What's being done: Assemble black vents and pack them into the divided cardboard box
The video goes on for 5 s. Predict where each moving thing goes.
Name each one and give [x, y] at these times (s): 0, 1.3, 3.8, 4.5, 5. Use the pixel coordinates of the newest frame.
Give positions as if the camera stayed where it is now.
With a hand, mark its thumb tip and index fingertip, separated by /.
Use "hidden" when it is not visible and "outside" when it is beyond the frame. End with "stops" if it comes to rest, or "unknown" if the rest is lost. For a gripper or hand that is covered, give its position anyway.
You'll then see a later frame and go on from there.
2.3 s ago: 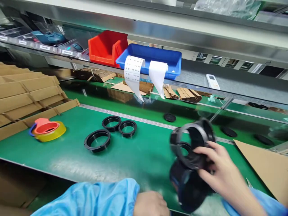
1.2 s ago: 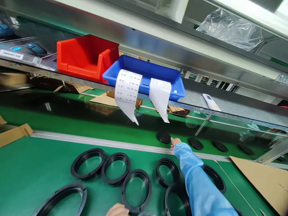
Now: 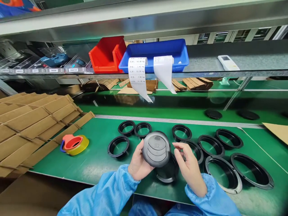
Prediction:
black round louvered vent: [156, 149] [160, 159] [166, 167] stops
black round louvered vent: [213, 114] [213, 114] [183, 109] [167, 154] [173, 159]
left hand: [145, 141]/[156, 141] [150, 150]/[162, 150] [164, 148]/[162, 135] [152, 138]/[168, 136] [161, 143]/[179, 145]
right hand: [174, 152]/[170, 149] [168, 176]/[162, 154] [186, 110]/[187, 112] [182, 154]/[173, 145] [189, 157]/[175, 150]

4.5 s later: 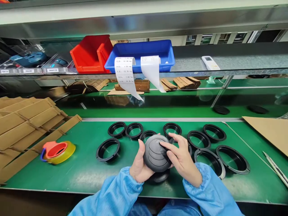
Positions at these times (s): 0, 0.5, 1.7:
black round louvered vent: [158, 153] [169, 157] [197, 161]
left hand: [141, 139]/[158, 135] [150, 142]/[168, 143] [173, 153]/[176, 149]
right hand: [170, 152]/[162, 143] [177, 154]/[165, 149] [187, 175]/[193, 144]

